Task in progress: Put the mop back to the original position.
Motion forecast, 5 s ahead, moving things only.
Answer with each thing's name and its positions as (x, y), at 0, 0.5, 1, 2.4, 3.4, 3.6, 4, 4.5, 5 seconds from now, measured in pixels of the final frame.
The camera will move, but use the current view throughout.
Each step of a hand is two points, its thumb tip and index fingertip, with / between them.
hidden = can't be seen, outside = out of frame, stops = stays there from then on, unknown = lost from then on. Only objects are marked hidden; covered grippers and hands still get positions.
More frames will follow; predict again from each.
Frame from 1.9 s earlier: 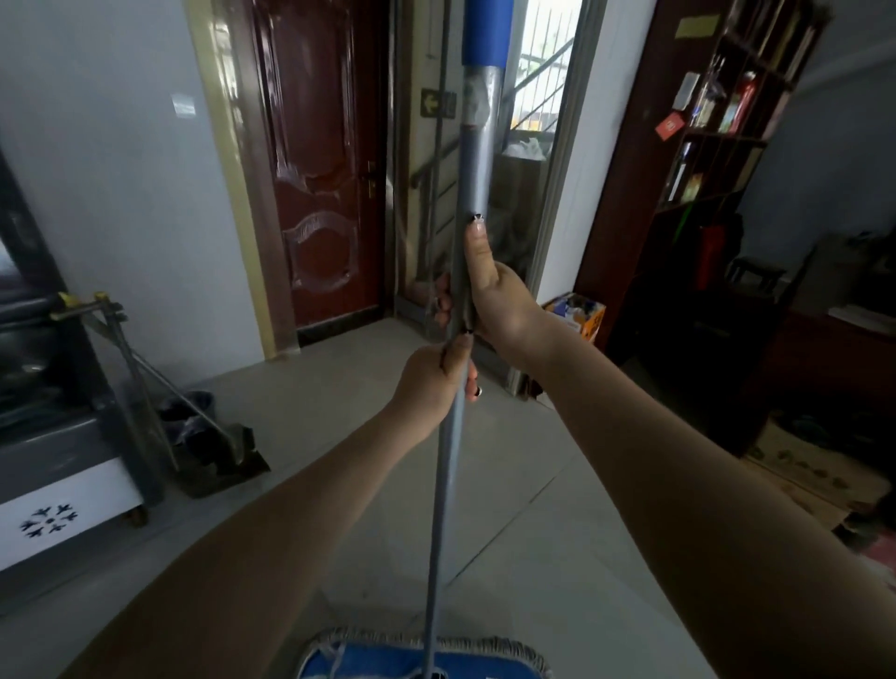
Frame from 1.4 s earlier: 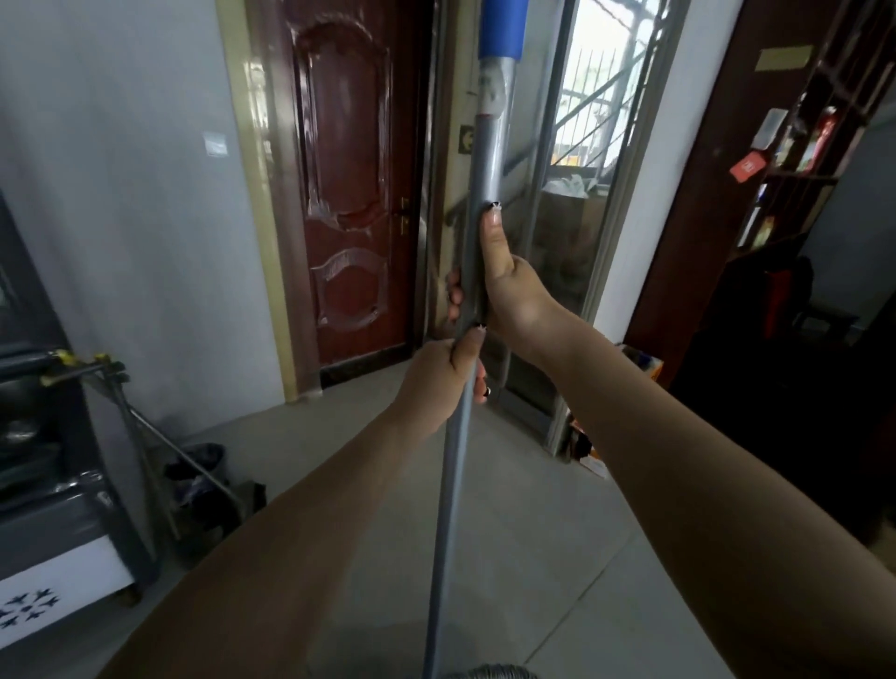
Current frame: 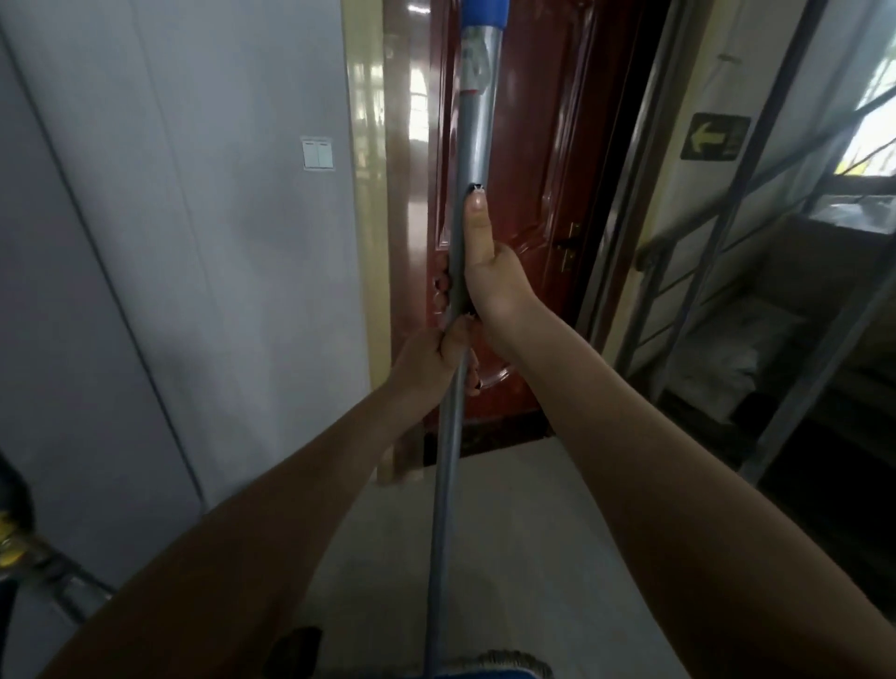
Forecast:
blue flat mop with silver pole: (449, 434) (409, 291) (338, 260) (270, 288) (300, 289) (299, 290) (306, 280) (298, 286) (300, 288)
left hand: (464, 315)/(475, 388) (401, 245)/(412, 266) (341, 226)/(350, 241) (267, 270)/(275, 271) (303, 268)/(307, 280) (301, 265)/(306, 281) (292, 261)/(293, 275) (298, 260)/(299, 265) (301, 260)/(300, 266)
right hand: (468, 191)/(438, 273) (398, 156)/(385, 203) (330, 159)/(321, 193) (259, 230)/(253, 249) (299, 235)/(293, 249) (298, 233)/(293, 254) (305, 234)/(305, 256) (291, 236)/(299, 262) (298, 240)/(303, 261)

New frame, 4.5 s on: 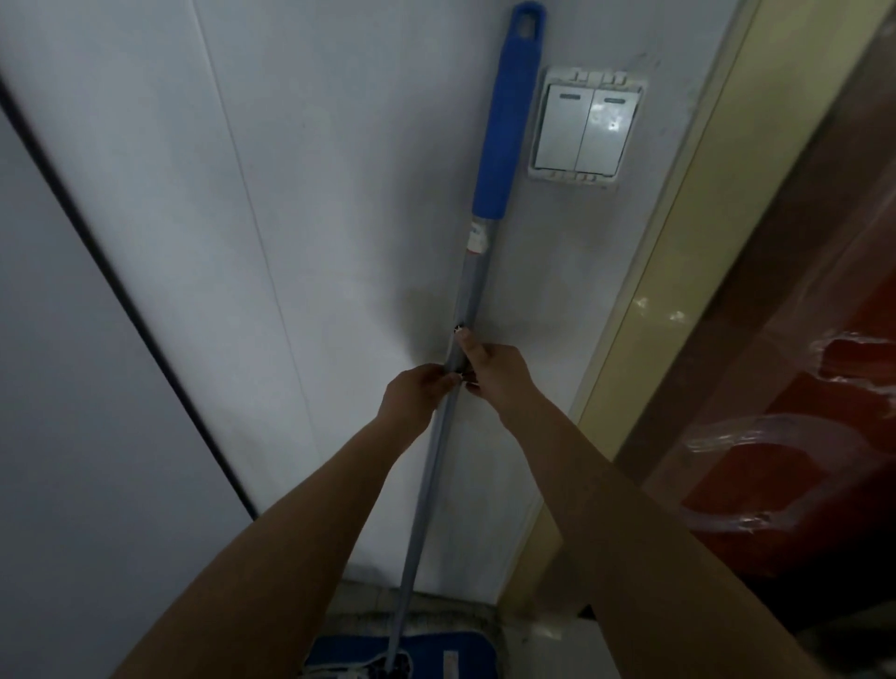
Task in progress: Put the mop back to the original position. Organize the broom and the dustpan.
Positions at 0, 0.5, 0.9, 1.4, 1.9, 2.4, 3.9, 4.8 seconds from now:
blue flat mop with silver pole: (440, 441) (442, 448) (442, 448) outside stops
left hand: (455, 372)/(455, 376) (461, 377)/(457, 378) (456, 378)/(441, 370) (353, 384)/(339, 358) (4, 549)/outside outside outside outside
right hand: (452, 326)/(457, 371) (465, 338)/(465, 379) (466, 347)/(466, 374) (399, 351)/(405, 361) (177, 469)/(210, 420) outside outside outside

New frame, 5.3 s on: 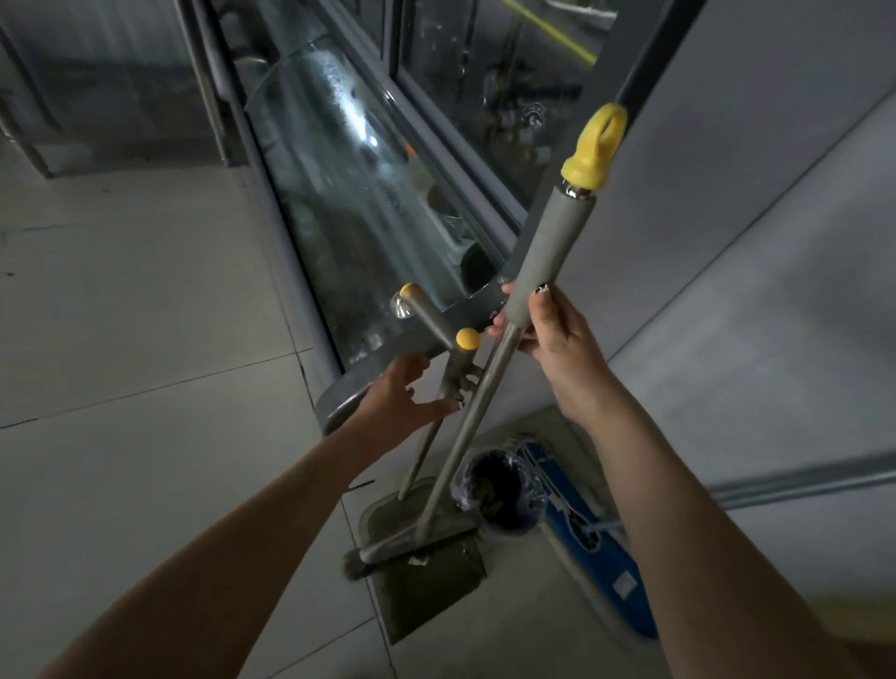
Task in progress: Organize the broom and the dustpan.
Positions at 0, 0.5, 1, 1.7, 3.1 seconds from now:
grey broom with yellow hanging loop: (484, 389) (470, 385) (462, 383) (458, 377) (465, 383)
left hand: (455, 407)/(423, 357) (484, 415)/(458, 352) (468, 406)/(446, 352) (476, 410)/(440, 362) (476, 403)/(441, 358)
right hand: (532, 290)/(501, 290) (522, 305)/(490, 294) (489, 350)/(466, 312) (483, 333)/(462, 300) (485, 364)/(467, 325)

